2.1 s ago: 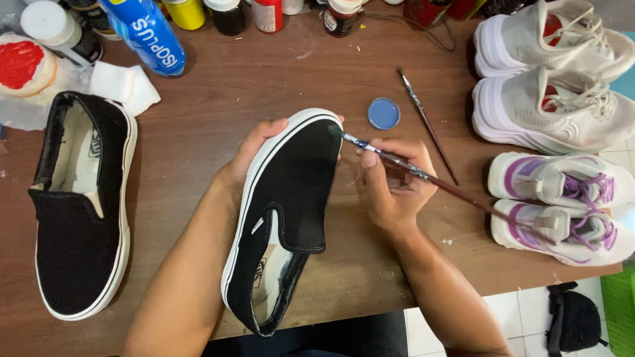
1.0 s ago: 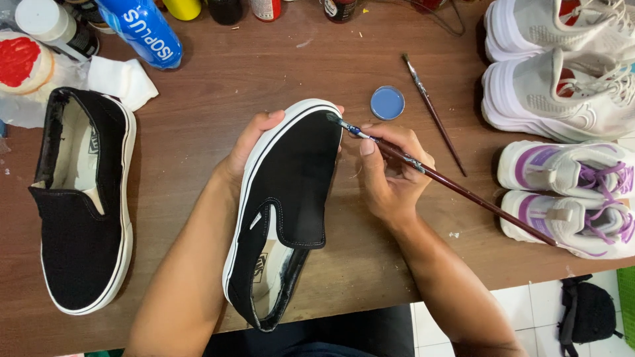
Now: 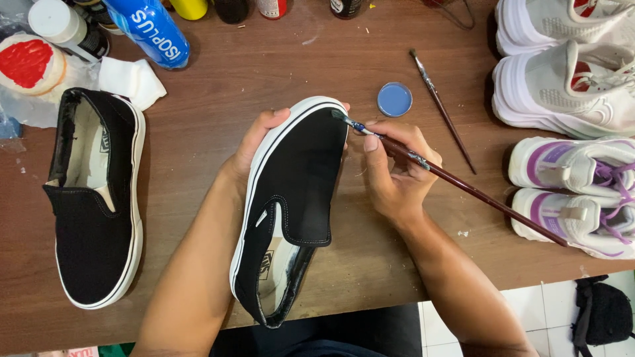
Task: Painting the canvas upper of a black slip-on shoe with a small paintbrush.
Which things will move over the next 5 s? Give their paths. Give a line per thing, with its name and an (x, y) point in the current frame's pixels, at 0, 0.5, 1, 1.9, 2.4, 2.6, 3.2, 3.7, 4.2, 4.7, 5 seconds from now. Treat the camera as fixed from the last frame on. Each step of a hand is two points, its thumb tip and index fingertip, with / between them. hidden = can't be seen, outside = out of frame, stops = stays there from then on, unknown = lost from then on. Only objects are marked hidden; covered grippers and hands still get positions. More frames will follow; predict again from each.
long red-brown paintbrush: (451, 179) (460, 184) (459, 184) (471, 190) (474, 190) (465, 185) (466, 193) (453, 188) (447, 190) (447, 194) (441, 194)
right hand: (372, 132)/(370, 125) (360, 152)/(359, 148) (368, 147)/(367, 142) (363, 156)/(360, 153) (371, 154)/(366, 153) (377, 146)/(372, 143) (375, 149)/(372, 145) (373, 138)/(371, 133) (368, 139)/(369, 132) (373, 138)/(371, 131) (366, 140)/(366, 131)

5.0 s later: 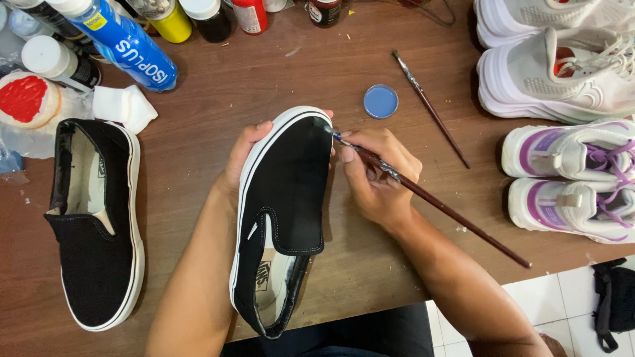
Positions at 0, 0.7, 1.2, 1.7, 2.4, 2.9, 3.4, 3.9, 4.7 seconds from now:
long red-brown paintbrush: (423, 194) (436, 194) (452, 199) (433, 202) (438, 179) (446, 175) (449, 169) (443, 200) (456, 185)
right hand: (345, 147)/(344, 139) (345, 157)/(342, 153) (346, 170)/(343, 168) (333, 173)/(330, 172) (336, 169)/(335, 168) (340, 170)/(337, 168) (339, 167)/(336, 167) (334, 177)/(333, 175) (338, 173)/(336, 174)

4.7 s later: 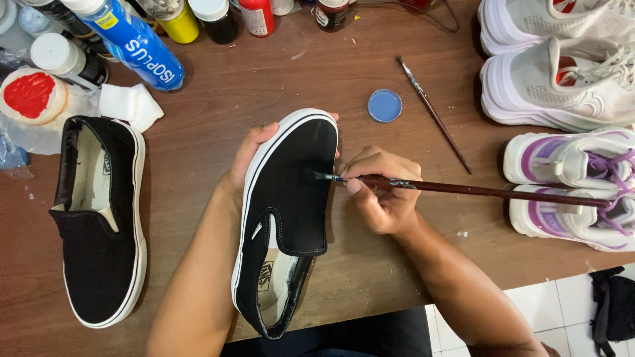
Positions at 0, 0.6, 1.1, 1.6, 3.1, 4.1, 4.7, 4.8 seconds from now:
long red-brown paintbrush: (460, 189) (452, 197) (452, 184) (449, 199) (442, 200) (424, 212) (452, 191) (456, 191)
right hand: (344, 176)/(342, 177) (348, 168)/(345, 168) (352, 167)/(348, 167) (361, 156)/(356, 153) (343, 171)/(340, 169) (353, 149)/(349, 146) (344, 173)/(345, 175) (347, 172)/(346, 172)

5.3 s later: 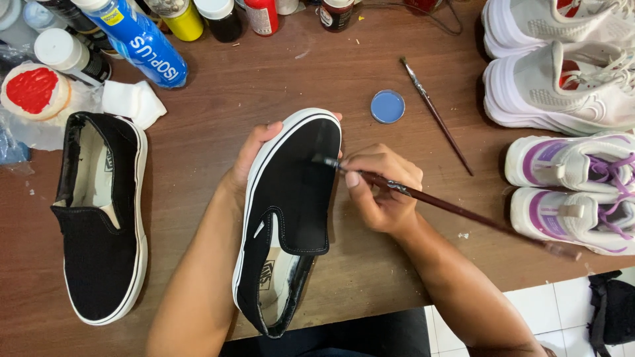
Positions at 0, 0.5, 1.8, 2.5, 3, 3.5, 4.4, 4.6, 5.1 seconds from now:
long red-brown paintbrush: (444, 205) (436, 213) (446, 200) (420, 215) (415, 223) (417, 225) (447, 211) (445, 205) (450, 207)
right hand: (348, 171)/(343, 168) (348, 167)/(343, 162) (349, 173)/(346, 170) (351, 159)/(349, 153) (352, 156)/(349, 154) (351, 160)/(348, 158) (345, 180)/(342, 177) (356, 162)/(351, 162) (349, 172)/(347, 170)

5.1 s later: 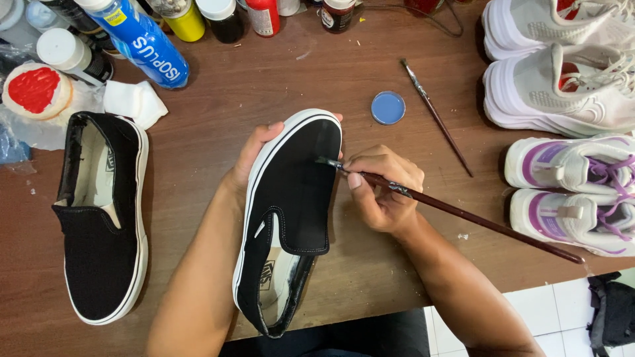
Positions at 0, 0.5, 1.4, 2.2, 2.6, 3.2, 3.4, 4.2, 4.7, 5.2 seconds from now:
long red-brown paintbrush: (449, 208) (445, 188) (440, 158) (464, 193) (468, 183) (462, 172) (457, 165) (456, 186) (456, 180) (465, 181)
right hand: (350, 173)/(347, 171) (355, 165)/(350, 161) (347, 171)/(340, 171) (354, 171)/(351, 172) (362, 166)/(359, 168) (357, 163)/(352, 167) (366, 162)/(362, 166) (368, 154)/(363, 149) (367, 157)/(362, 154) (369, 150)/(366, 149)

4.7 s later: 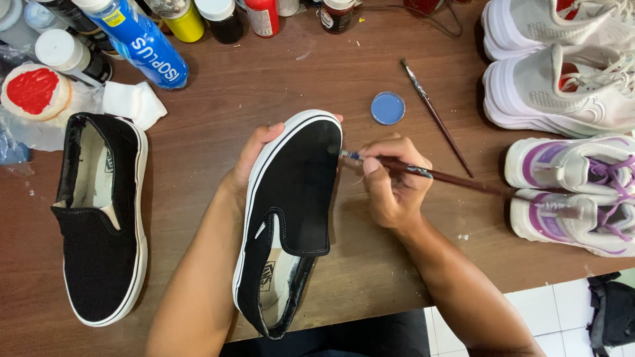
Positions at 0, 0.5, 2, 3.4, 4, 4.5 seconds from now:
long red-brown paintbrush: (456, 180) (465, 181) (435, 162) (453, 168) (503, 87) (495, 71)
left hand: (277, 128)/(307, 148) (274, 125)/(306, 145) (276, 127)/(309, 146) (257, 117)/(290, 118) (267, 103)/(319, 109) (275, 100)/(324, 124)
right hand: (367, 158)/(362, 155) (369, 151)/(366, 149) (359, 167)/(356, 171) (368, 147)/(366, 143) (426, 93)/(418, 98) (417, 88)/(409, 95)

